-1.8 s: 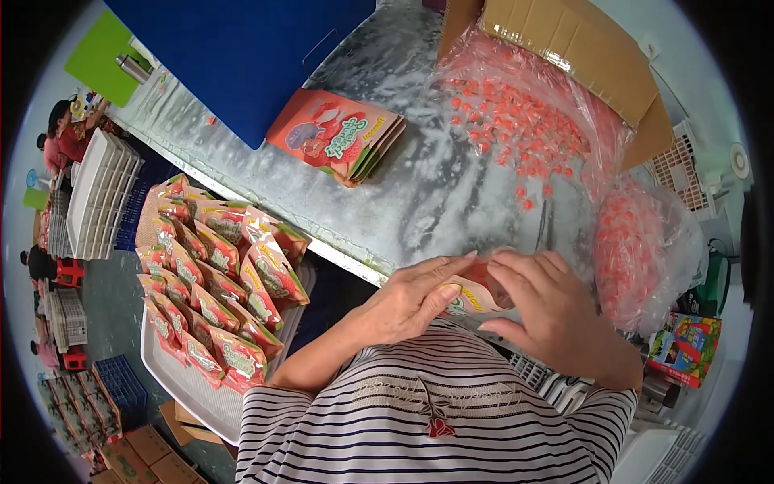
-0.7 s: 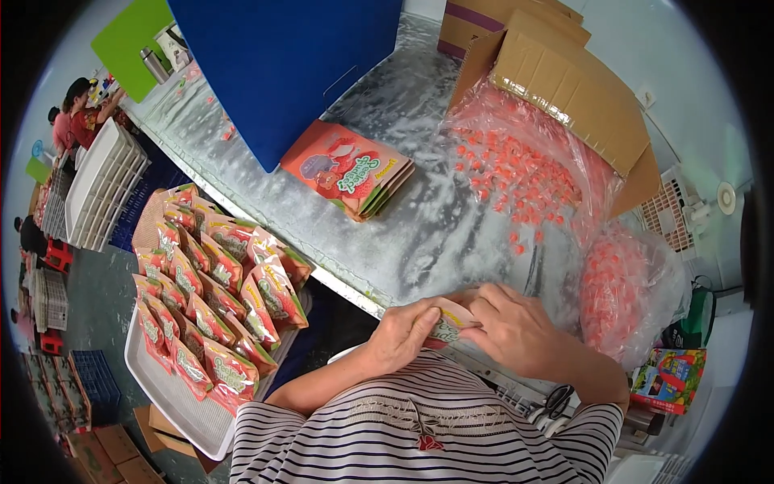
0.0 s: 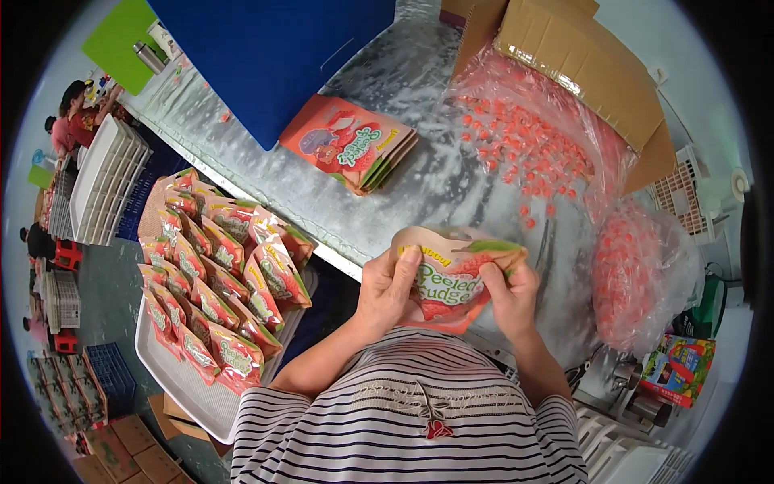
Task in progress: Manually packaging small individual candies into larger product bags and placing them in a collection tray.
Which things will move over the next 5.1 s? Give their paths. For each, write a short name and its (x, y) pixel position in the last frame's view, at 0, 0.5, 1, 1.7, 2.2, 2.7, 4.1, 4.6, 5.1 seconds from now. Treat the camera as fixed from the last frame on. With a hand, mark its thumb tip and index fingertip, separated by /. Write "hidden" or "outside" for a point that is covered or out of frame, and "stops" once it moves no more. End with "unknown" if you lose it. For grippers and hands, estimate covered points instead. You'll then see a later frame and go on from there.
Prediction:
red Peeled Fudge pouch: (452, 281) (446, 285) (428, 301) (409, 298) (350, 227) (170, 333) (181, 356) stops
red Peeled Fudge pouch: (343, 139) (343, 139) (343, 139) (343, 139) (343, 139) (343, 139) (340, 139) (407, 224) (434, 296)
left hand: (414, 251)/(430, 254) (420, 249)/(414, 265) (409, 269)/(419, 260) (403, 269)/(403, 249) (397, 280)/(321, 234) (201, 330)/(162, 328) (372, 166)/(362, 160) (431, 283)/(437, 251) (426, 304)/(460, 278)
right hand: (480, 267)/(484, 261) (495, 252)/(490, 255) (471, 258)/(461, 260) (439, 268)/(430, 261) (400, 242)/(394, 241) (276, 338)/(262, 326) (430, 283)/(418, 282) (441, 260)/(438, 269) (446, 292)/(442, 293)

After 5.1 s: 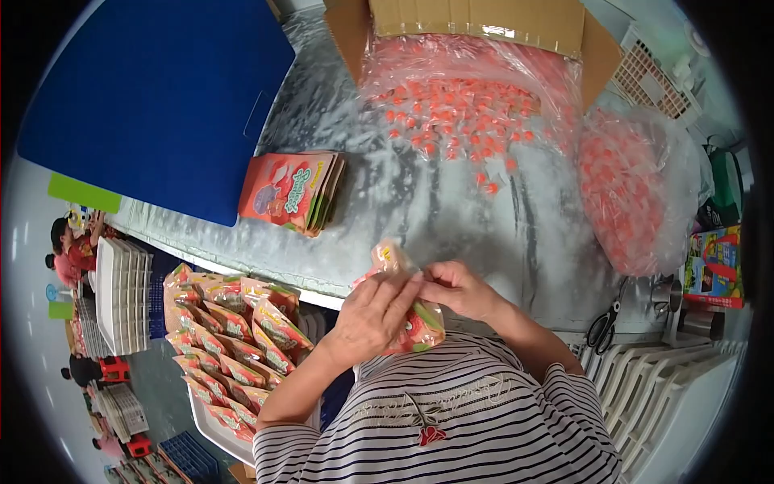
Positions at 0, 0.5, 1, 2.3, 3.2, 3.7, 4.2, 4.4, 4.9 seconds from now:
red Peeled Fudge pouch: (399, 302) (388, 306) (393, 308) (395, 295) (395, 298) (395, 297) (425, 279) (431, 281) (434, 280)
handful of wrapped red candies: hidden hidden hidden (480, 215) (481, 223) (477, 233) (483, 228) (443, 249) hidden
left hand: (400, 311)/(416, 277) (407, 328)/(412, 313) (414, 339)/(421, 329) (406, 310)/(404, 305) (407, 311)/(404, 305) (406, 308)/(405, 300) (428, 278)/(424, 268) (433, 285)/(432, 272) (447, 294)/(448, 286)
right hand: (415, 293)/(413, 294) (425, 306)/(426, 301) (424, 288)/(422, 282) (478, 185)/(479, 175) (504, 181)/(503, 168) (461, 244)/(458, 220) (476, 213)/(469, 209) (436, 248)/(442, 239) (432, 246)/(447, 253)

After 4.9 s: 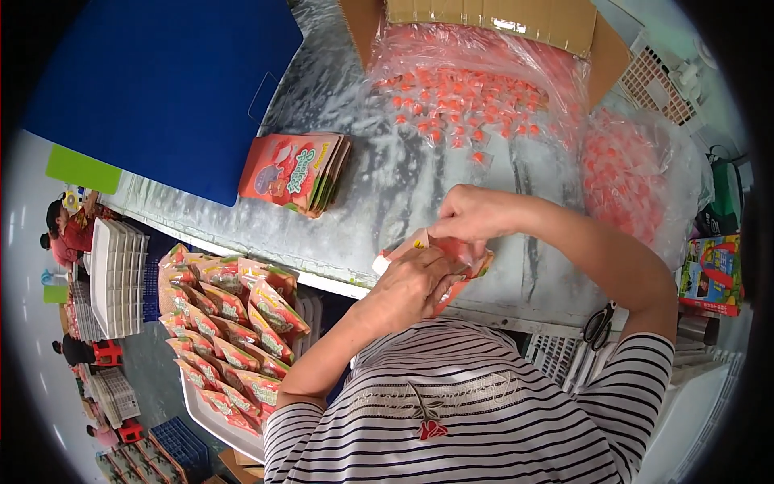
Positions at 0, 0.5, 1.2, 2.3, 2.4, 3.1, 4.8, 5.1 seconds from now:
red Peeled Fudge pouch: (438, 266) (407, 265) (380, 271) (381, 278) (380, 278) (370, 292) (410, 270) (418, 268)
handful of wrapped red candies: hidden hidden (437, 139) (446, 206) (446, 206) (445, 208) (488, 197) (419, 216)
left hand: (450, 282)/(451, 273) (431, 296)/(428, 288) (384, 276)/(376, 271) (387, 282)/(383, 273) (385, 283)/(381, 273) (372, 296)/(363, 293) (406, 274)/(400, 267) (429, 270)/(423, 259)
right hand: (437, 232)/(451, 241) (434, 273)/(437, 281) (412, 167)/(412, 142) (471, 184)/(471, 163) (477, 184)/(478, 163) (450, 247)/(461, 192) (467, 198)/(469, 192) (432, 193)/(423, 187)

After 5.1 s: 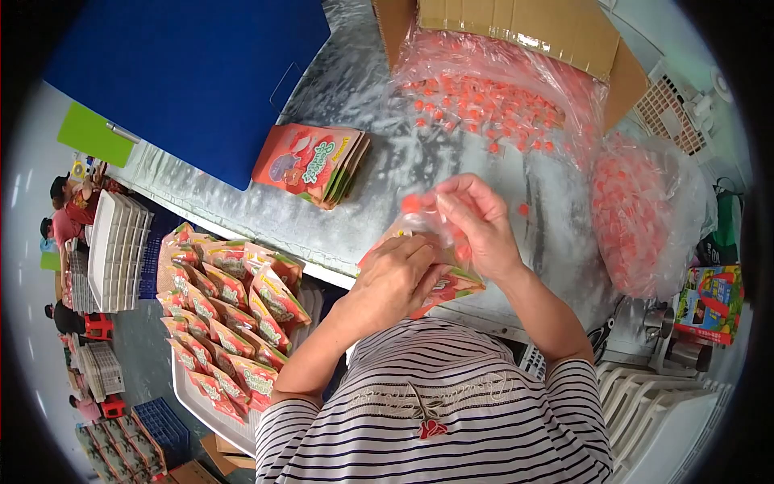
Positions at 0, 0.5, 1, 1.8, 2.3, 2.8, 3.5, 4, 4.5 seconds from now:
red Peeled Fudge pouch: (429, 266) (423, 262) (406, 284) (423, 265) (406, 288) (398, 303) (390, 273) (379, 263) (379, 253)
handful of wrapped red candies: hidden hidden hidden hidden hidden hidden hidden (438, 116) (433, 145)
single wrapped red candy: (411, 203) (363, 195) (393, 202) (448, 216) (417, 236) hidden hidden hidden hidden
left hand: (439, 270)/(435, 258) (438, 267)/(437, 256) (403, 298)/(396, 293) (421, 272)/(410, 267) (408, 309)/(403, 301) (398, 327)/(392, 321) (403, 303)/(401, 294) (374, 279)/(366, 274) (375, 266)/(369, 260)
right hand: (451, 194)/(442, 187) (455, 241)/(445, 213) (375, 210)/(364, 191) (459, 220)/(448, 214) (463, 213)/(462, 204) (426, 239)/(423, 224) (408, 333)/(404, 294) (423, 143)/(421, 118) (411, 172)/(415, 142)

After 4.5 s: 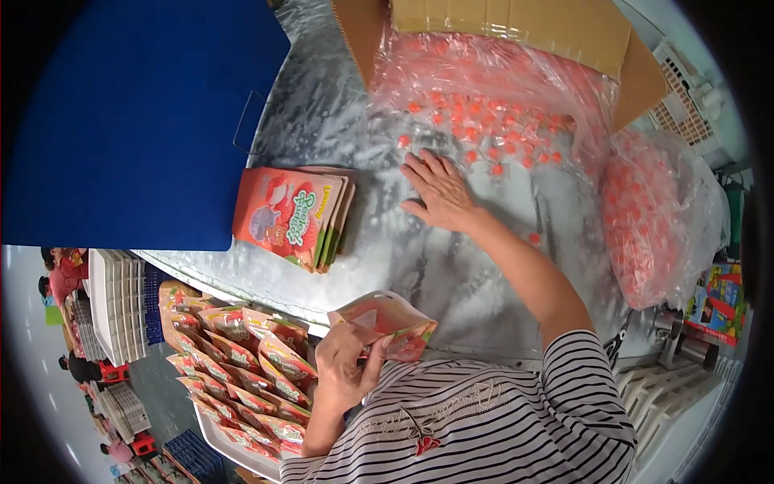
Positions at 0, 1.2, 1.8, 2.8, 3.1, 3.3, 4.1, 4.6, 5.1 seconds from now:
red Peeled Fudge pouch: (387, 325) (383, 340) (400, 356) (463, 342) (468, 351) (458, 355) (452, 373) (448, 373) (454, 361)
handful of wrapped red candies: (433, 184) (465, 280) (476, 283) (502, 415) hidden hidden hidden hidden hidden
left hand: (385, 340)/(378, 337) (386, 357)/(377, 357) (397, 373)/(392, 375) (467, 348)/(456, 348) (481, 359)/(469, 358) (469, 355)/(456, 353) (449, 374)/(463, 344) (453, 378)/(467, 345) (439, 356)/(455, 346)
right hand: (407, 202)/(407, 167) (403, 166)/(404, 145) (469, 270)/(476, 222) (502, 325)/(491, 311) (455, 289)/(459, 275) (440, 294)/(446, 284) (483, 398)/(472, 374) (482, 391)/(471, 373) (476, 370)/(484, 359)

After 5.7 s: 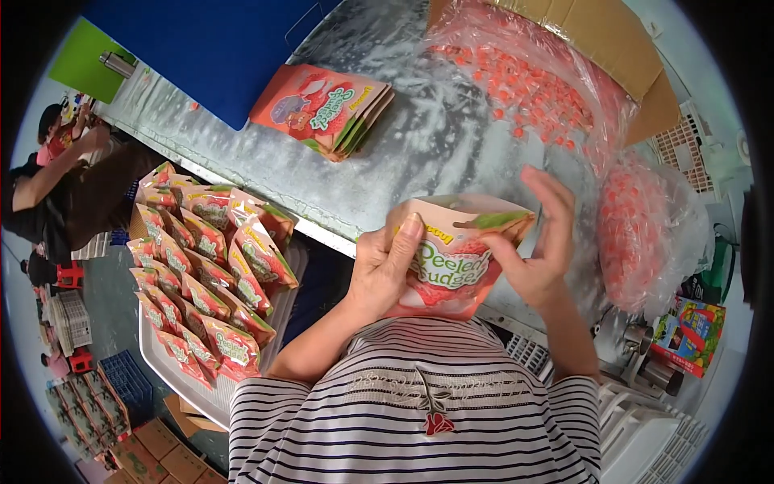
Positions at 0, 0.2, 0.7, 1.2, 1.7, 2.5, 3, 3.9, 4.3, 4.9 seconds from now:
red Peeled Fudge pouch: (452, 257) (447, 258) (439, 262) (441, 267) (445, 264) (404, 270) (367, 191) (225, 353) (211, 306) hidden
left hand: (412, 219)/(440, 227) (403, 217)/(429, 222) (397, 211)/(421, 228) (427, 234)/(429, 232) (419, 232)/(424, 236) (397, 246)/(401, 231) (392, 250)/(309, 204) (255, 357)/(221, 361) (248, 303)/(209, 293) (329, 177)/(296, 153)
right hand: (493, 219)/(515, 186) (495, 228)/(489, 212) (493, 212)/(475, 212) (471, 225)/(464, 226) (469, 233)/(456, 221) (437, 237)/(445, 242) (425, 180)/(421, 168) (406, 221)/(399, 211) (493, 189)/(487, 185) (483, 172)/(476, 170)

